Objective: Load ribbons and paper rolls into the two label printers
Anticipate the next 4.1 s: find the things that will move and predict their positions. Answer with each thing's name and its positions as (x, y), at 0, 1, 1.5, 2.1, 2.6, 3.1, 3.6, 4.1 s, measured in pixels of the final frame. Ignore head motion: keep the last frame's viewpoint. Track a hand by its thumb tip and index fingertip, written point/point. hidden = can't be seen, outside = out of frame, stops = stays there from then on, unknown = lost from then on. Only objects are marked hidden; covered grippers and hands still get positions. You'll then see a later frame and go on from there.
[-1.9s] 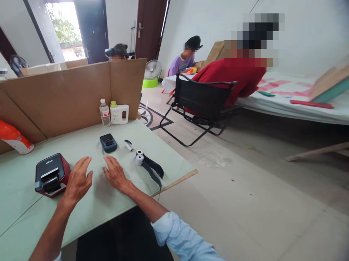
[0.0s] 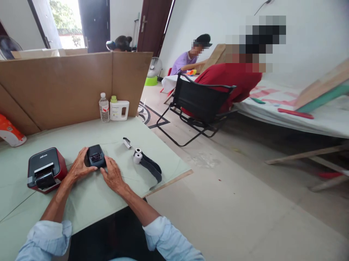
left hand: (96, 167)/(89, 148) (97, 168)/(90, 149) (98, 169)/(91, 148) (98, 171)/(93, 152) (97, 170)/(90, 151) (96, 170)/(90, 152) (96, 170)/(92, 159) (95, 170)/(92, 158)
right hand: (102, 169)/(103, 156) (149, 161)/(148, 163) (140, 151)/(138, 146) (103, 173)/(101, 160) (102, 168)/(101, 154) (102, 163)/(99, 154) (102, 169)/(102, 155) (102, 170)/(100, 157)

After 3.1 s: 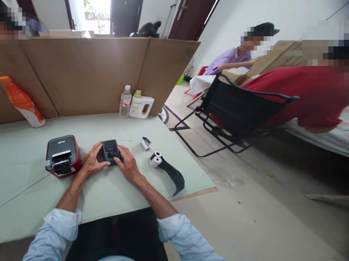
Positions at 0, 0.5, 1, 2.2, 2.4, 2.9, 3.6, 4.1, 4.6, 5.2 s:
left hand: (109, 163)/(104, 144) (109, 163)/(106, 151) (108, 163)/(105, 150) (101, 149)/(102, 142) (101, 150)/(102, 142) (101, 151)/(103, 140) (102, 152)/(103, 140) (101, 151)/(102, 140) (105, 146)/(105, 138) (104, 133)/(105, 136)
right hand: (116, 157)/(115, 147) (115, 163)/(116, 149) (115, 164)/(115, 150) (109, 165)/(113, 144) (109, 165)/(113, 144) (109, 165)/(114, 145) (109, 165)/(115, 144) (109, 165)/(115, 143) (109, 164)/(117, 143) (110, 160)/(113, 146)

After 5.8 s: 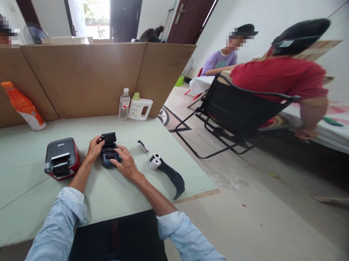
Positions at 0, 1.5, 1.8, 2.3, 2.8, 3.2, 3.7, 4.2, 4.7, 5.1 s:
left hand: (106, 141)/(105, 137) (106, 138)/(107, 138) (105, 138)/(106, 138) (105, 138)/(106, 138) (105, 138)/(105, 138) (105, 138)/(105, 138) (105, 139)/(106, 139) (104, 145)/(109, 140) stops
right hand: (112, 160)/(112, 150) (117, 149)/(115, 144) (117, 149)/(114, 145) (117, 144)/(112, 143) stops

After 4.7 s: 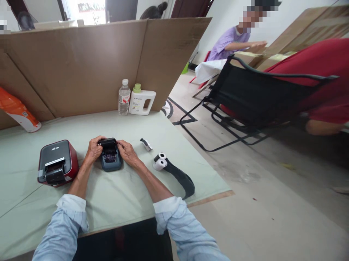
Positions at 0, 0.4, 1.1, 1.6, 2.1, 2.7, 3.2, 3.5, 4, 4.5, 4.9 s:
small white roll with short black tail: (147, 144) (147, 144) (147, 144) (147, 144) (147, 144) (147, 144) (144, 144) (142, 143) (138, 142) (130, 147) (132, 147)
left hand: (102, 146)/(108, 141) (102, 147)/(108, 142) (104, 148)/(108, 143) (104, 149)/(107, 143) (102, 150)/(105, 141) (106, 141)/(106, 138) (105, 136)/(105, 138) (105, 135)/(105, 139) (103, 134)/(103, 138) stops
right hand: (117, 144)/(112, 142) (118, 145)/(112, 143) (117, 145)/(111, 143) (115, 147)/(110, 140) (113, 146)/(109, 140) (125, 139)/(124, 133) (140, 143)/(144, 133) (139, 142)/(141, 133) (135, 145)/(137, 134) (132, 147)/(131, 145) (132, 144)/(134, 146)

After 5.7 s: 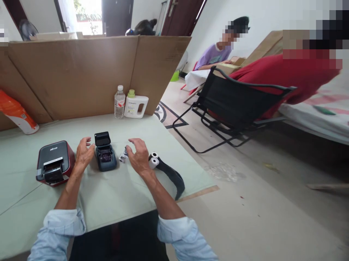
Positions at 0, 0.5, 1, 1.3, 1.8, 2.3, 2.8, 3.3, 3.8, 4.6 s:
small white roll with short black tail: (123, 156) (123, 156) (123, 156) (123, 156) (123, 156) (112, 155) (113, 155) (98, 155) stops
small black ribbon roll: (106, 152) (103, 155) (107, 153) (133, 176) (130, 175) stops
left hand: (93, 144)/(92, 139) (97, 150)/(94, 144) (97, 150)/(95, 145) (97, 149)/(95, 144) (96, 149)/(95, 144) (93, 148)/(93, 143) (92, 147)/(93, 143) (110, 155)/(111, 147) (106, 152)/(107, 151) (101, 152)/(106, 152)
right hand: (126, 146)/(125, 143) (104, 160)/(103, 158) (113, 151)/(110, 154) (131, 166)/(131, 168) (118, 149)/(125, 155) (120, 150)/(120, 146) (120, 151)/(115, 152) (112, 147)/(112, 150) (108, 151)/(107, 149) (110, 150)/(104, 151)

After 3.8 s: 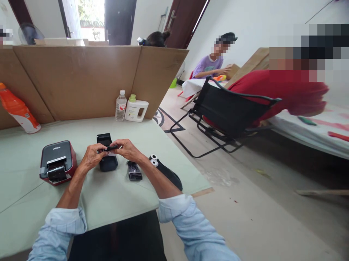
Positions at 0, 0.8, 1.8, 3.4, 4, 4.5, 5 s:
right hand: (110, 152)/(109, 149) (112, 151)/(106, 152) (110, 154)/(106, 155) (104, 153)/(105, 153) (104, 154)/(106, 155) stops

